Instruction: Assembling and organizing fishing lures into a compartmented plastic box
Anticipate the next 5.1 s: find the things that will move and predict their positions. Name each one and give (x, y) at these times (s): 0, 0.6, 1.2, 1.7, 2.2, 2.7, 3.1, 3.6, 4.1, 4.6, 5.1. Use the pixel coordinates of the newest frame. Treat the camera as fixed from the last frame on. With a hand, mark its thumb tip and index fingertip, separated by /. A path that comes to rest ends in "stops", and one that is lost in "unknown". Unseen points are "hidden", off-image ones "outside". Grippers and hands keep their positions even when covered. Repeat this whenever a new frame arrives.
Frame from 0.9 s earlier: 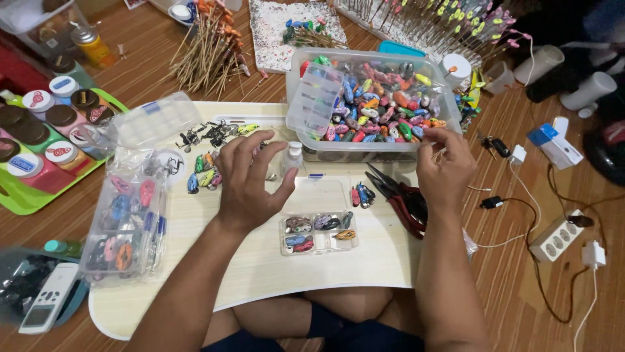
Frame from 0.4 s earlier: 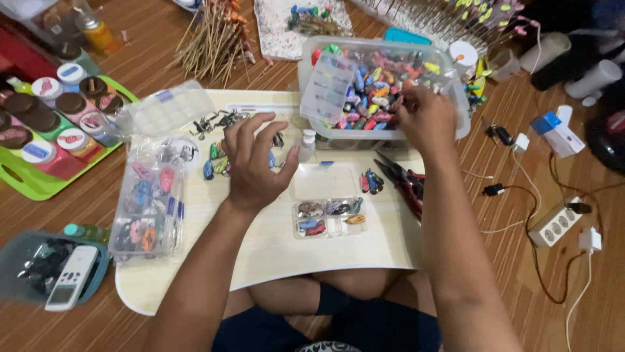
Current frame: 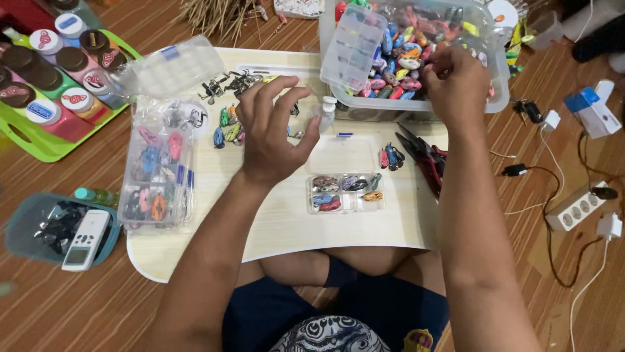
pale pink patterned lure: (430, 69) (370, 141) (381, 153) (393, 143) (374, 192) (370, 200) stops
bright pink lure: hidden hidden hidden hidden hidden hidden hidden (409, 77) (409, 79) (367, 117) (365, 153)
left hand: (316, 116)/(308, 90) (362, 150)/(363, 139) (359, 154)/(355, 160) (352, 153)/(355, 146) (353, 159)/(357, 149) (354, 162)/(358, 153) (344, 140)/(349, 123) (336, 133)/(341, 116) (334, 136)/(341, 121) (355, 152)/(351, 127) (354, 150)/(342, 137)
right hand: (430, 71)/(433, 61) (368, 150)/(360, 135) (357, 162)/(357, 155) (383, 156)/(385, 147) (375, 206)/(373, 201) (372, 210)/(374, 202) (428, 158)/(429, 146) (412, 80)/(418, 67) (414, 78)/(424, 70) (369, 116)/(374, 103) (365, 154)/(362, 148)

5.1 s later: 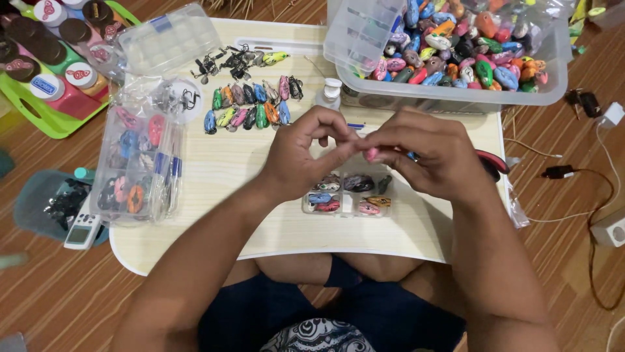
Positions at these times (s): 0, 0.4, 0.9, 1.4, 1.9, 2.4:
bright pink lure: (371, 154) (413, 165) (379, 189) (364, 204) (359, 210) (369, 201)
small clear compartment box with open lid: (347, 187) (347, 187) (347, 187) (347, 187) (347, 187) (361, 182)
left hand: (357, 149)/(345, 134) (326, 134)/(313, 137) (319, 141)/(299, 143) (316, 157)/(303, 155) (315, 156)/(302, 156) (322, 155)/(309, 154)
right hand: (369, 156)/(365, 149) (400, 168)/(404, 174) (370, 199)/(377, 189) (368, 206)/(362, 195) (361, 211)/(364, 205) (417, 200)/(419, 186)

